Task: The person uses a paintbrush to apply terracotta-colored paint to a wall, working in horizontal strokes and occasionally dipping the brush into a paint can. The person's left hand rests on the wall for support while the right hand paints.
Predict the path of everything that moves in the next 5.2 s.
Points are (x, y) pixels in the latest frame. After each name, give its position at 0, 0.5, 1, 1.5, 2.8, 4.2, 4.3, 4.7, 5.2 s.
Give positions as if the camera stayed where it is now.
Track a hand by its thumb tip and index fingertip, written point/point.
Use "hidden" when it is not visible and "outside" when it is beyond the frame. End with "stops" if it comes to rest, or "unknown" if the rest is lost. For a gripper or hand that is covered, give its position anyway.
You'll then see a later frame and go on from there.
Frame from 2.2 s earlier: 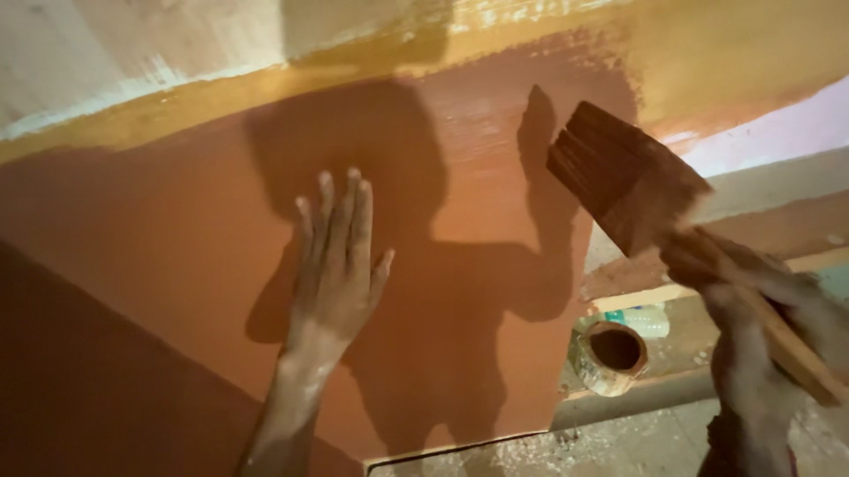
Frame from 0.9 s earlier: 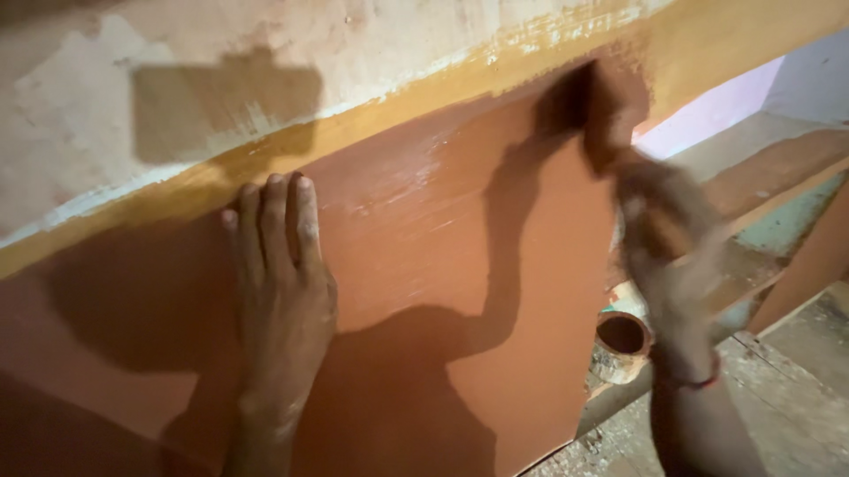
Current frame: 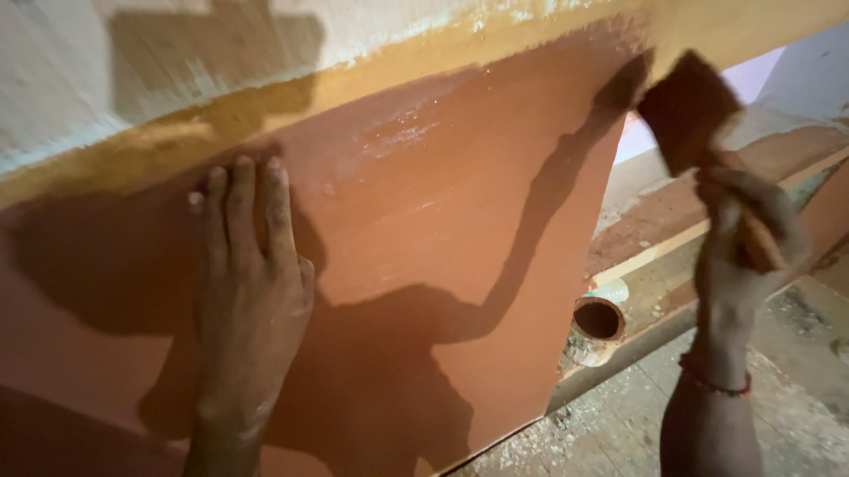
wide wooden-handled paintbrush: (710, 152) (440, 308) (662, 211) (471, 327) (706, 216) (290, 283) (240, 310) (396, 212) (297, 299)
left hand: (295, 257)/(267, 165) (291, 255)/(276, 188) (304, 289)/(283, 213) (344, 291)/(326, 220) (348, 312)/(349, 250) (200, 363)/(122, 335) (195, 378)/(103, 362) (186, 372)/(106, 346) (186, 365)/(117, 339)
right hand: (710, 188)/(708, 185) (492, 350)/(486, 346) (660, 247)/(659, 246) (519, 367)/(513, 357) (719, 243)/(715, 240) (352, 327)/(338, 308) (302, 349)/(287, 337) (407, 248)/(399, 227) (351, 338)/(333, 308)

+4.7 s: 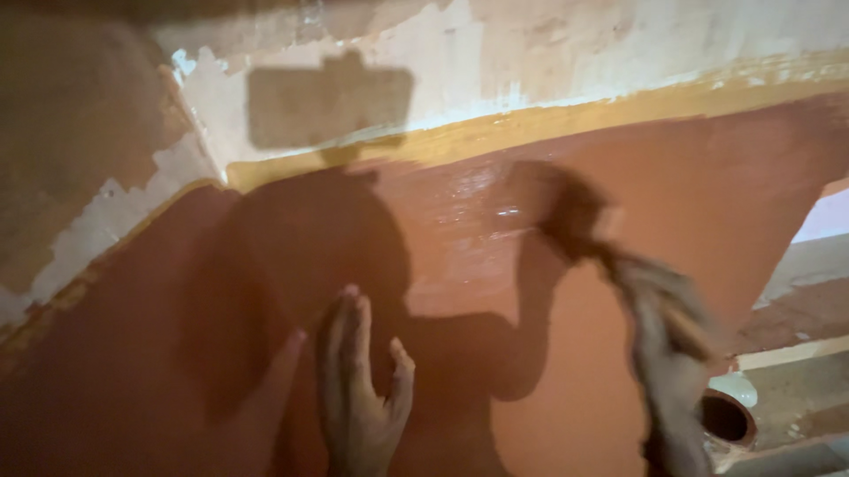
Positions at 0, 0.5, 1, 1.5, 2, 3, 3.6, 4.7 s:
wide wooden-handled paintbrush: (600, 245) (489, 305) (579, 292) (474, 350) (488, 332) (394, 372) (402, 363) (435, 393)
left hand: (393, 344)/(359, 302) (391, 338)/(360, 299) (375, 339)/(339, 302) (364, 326)/(331, 291) (340, 336)/(315, 300) (334, 356)/(313, 320) (329, 367)/(307, 332) (394, 361)/(364, 330)
right hand: (603, 283)/(599, 261) (539, 356)/(522, 323) (603, 335)/(593, 324) (483, 404)/(490, 395) (528, 382)/(520, 377) (422, 418)/(422, 414) (435, 407)/(426, 399) (476, 441)/(465, 435)

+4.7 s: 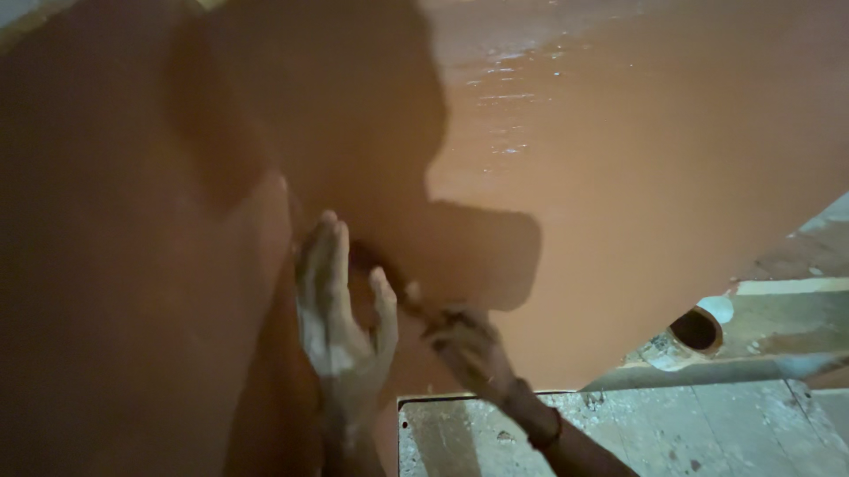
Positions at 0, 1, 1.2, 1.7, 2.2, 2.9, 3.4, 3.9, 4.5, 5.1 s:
wide wooden-handled paintbrush: (411, 299) (495, 286) (587, 247) (572, 266) (530, 248) (568, 261) (704, 225) (695, 222) outside (593, 278)
left hand: (369, 270)/(337, 232) (442, 261)/(425, 224) (427, 261)/(406, 219) (415, 255)/(385, 213) (423, 266)/(384, 222) (459, 288)/(404, 225) (472, 288)/(412, 224) (498, 248)/(480, 177) (494, 216)/(485, 139) (509, 262)/(509, 198)
right hand: (445, 349)/(435, 342) (526, 335)/(527, 329) (604, 302)/(595, 290) (559, 313)/(562, 305) (550, 306)/(548, 297) (574, 329)/(591, 337) (710, 289)/(711, 279) (706, 298)/(725, 283) outside (620, 344)/(623, 342)

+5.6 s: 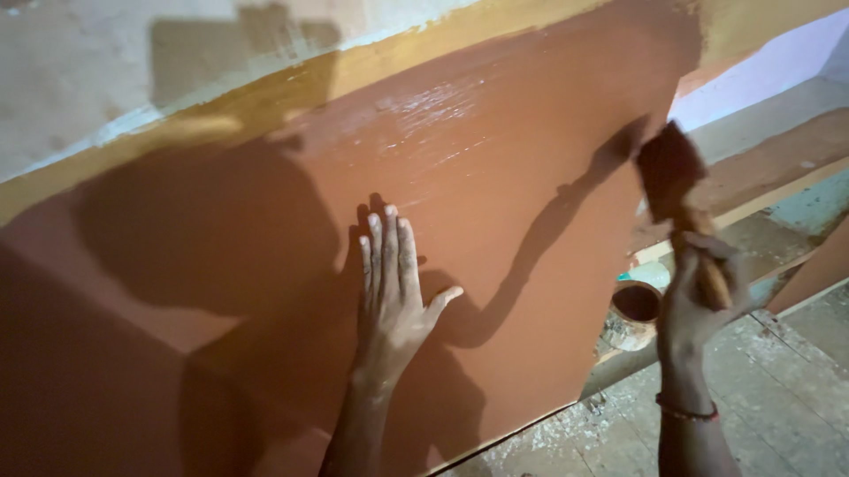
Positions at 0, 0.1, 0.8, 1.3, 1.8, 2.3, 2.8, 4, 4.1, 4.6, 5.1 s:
wide wooden-handled paintbrush: (690, 215) (635, 226) (729, 229) (561, 251) (736, 164) (502, 297) (737, 237) (668, 267) (614, 282) (583, 340) (666, 328)
left hand: (462, 290)/(399, 220) (474, 300)/(407, 221) (522, 320)/(466, 252) (546, 328)/(483, 254) (521, 295)/(471, 240) (539, 302)/(484, 249) (529, 294)/(480, 243) (543, 299)/(498, 249) (543, 304)/(494, 252) (540, 318)/(490, 266) (513, 320)/(460, 265)
right hand: (687, 244)/(690, 240) (651, 259)/(648, 246) (726, 256)/(726, 257) (582, 289)/(585, 289) (742, 201)/(740, 200) (548, 342)/(540, 330) (741, 275)/(744, 275) (674, 309)/(677, 304) (630, 327)/(632, 328) (645, 365)/(633, 358) (728, 395)/(704, 371)

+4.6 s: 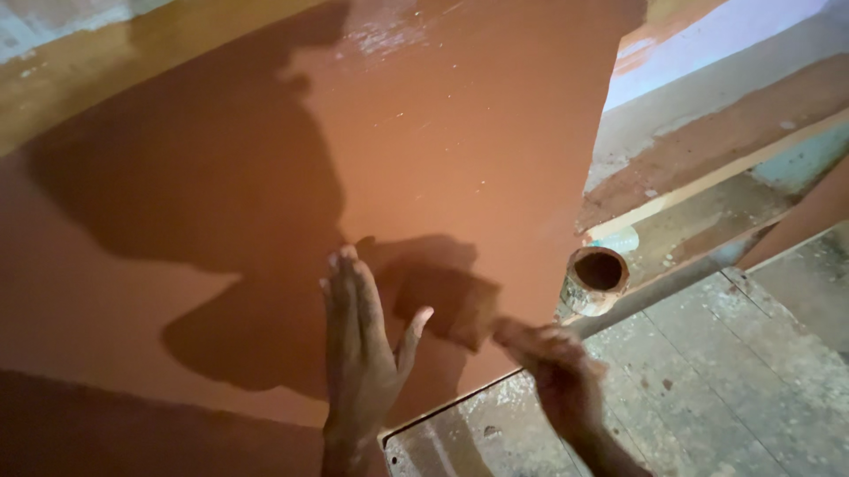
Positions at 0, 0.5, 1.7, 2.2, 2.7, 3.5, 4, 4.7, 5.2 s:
wide wooden-handled paintbrush: (494, 326) (594, 307) (464, 347) (609, 287) (456, 328) (438, 307) (563, 232) (422, 230) (395, 185)
left hand: (425, 312)/(357, 260) (397, 314)/(329, 259) (381, 317)/(308, 266) (381, 317)/(307, 266) (365, 318)/(286, 269) (332, 318)/(256, 274) (309, 319)/(233, 276) (254, 326)/(164, 289) (224, 322)/(130, 283)
right hand: (551, 353)/(542, 345) (643, 379)/(630, 351) (491, 381)/(489, 348) (597, 322)/(611, 292) (502, 371)/(491, 332) (481, 366)/(462, 312) (558, 292)/(582, 245) (465, 290)/(451, 252) (408, 259)/(420, 203)

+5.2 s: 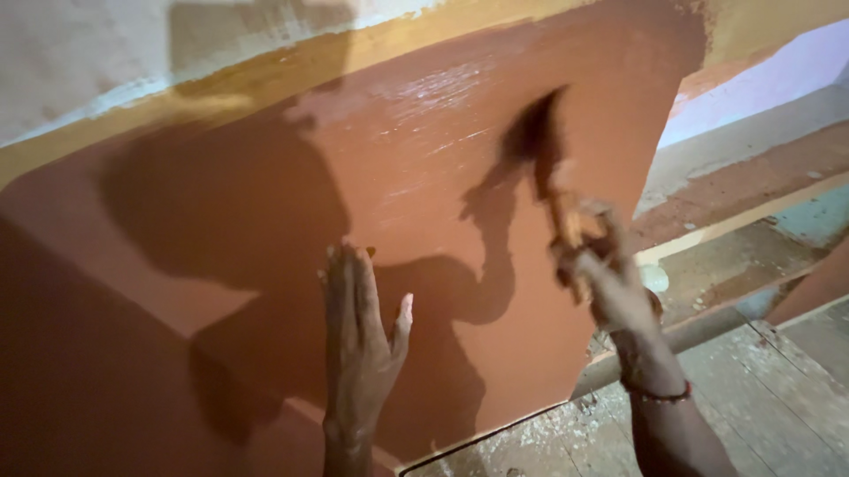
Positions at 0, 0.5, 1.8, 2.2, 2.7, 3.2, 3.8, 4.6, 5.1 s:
wide wooden-handled paintbrush: (558, 189) (581, 166) (553, 176) (362, 286) (569, 230) (441, 299) (460, 316) (577, 297) (466, 332)
left hand: (409, 297)/(359, 251) (395, 300)/(337, 257) (372, 318)/(314, 283) (359, 337)/(295, 315) (374, 329)/(318, 295) (366, 329)/(309, 299) (392, 322)/(338, 290) (422, 313)/(372, 279) (422, 321)/(371, 290)
right hand: (568, 254)/(578, 206) (611, 220)/(590, 177) (561, 237)/(573, 200) (415, 337)/(395, 295) (580, 296)/(587, 257) (471, 341)/(458, 322) (485, 372)/(480, 347) (585, 346)/(596, 322) (499, 369)/(488, 346)

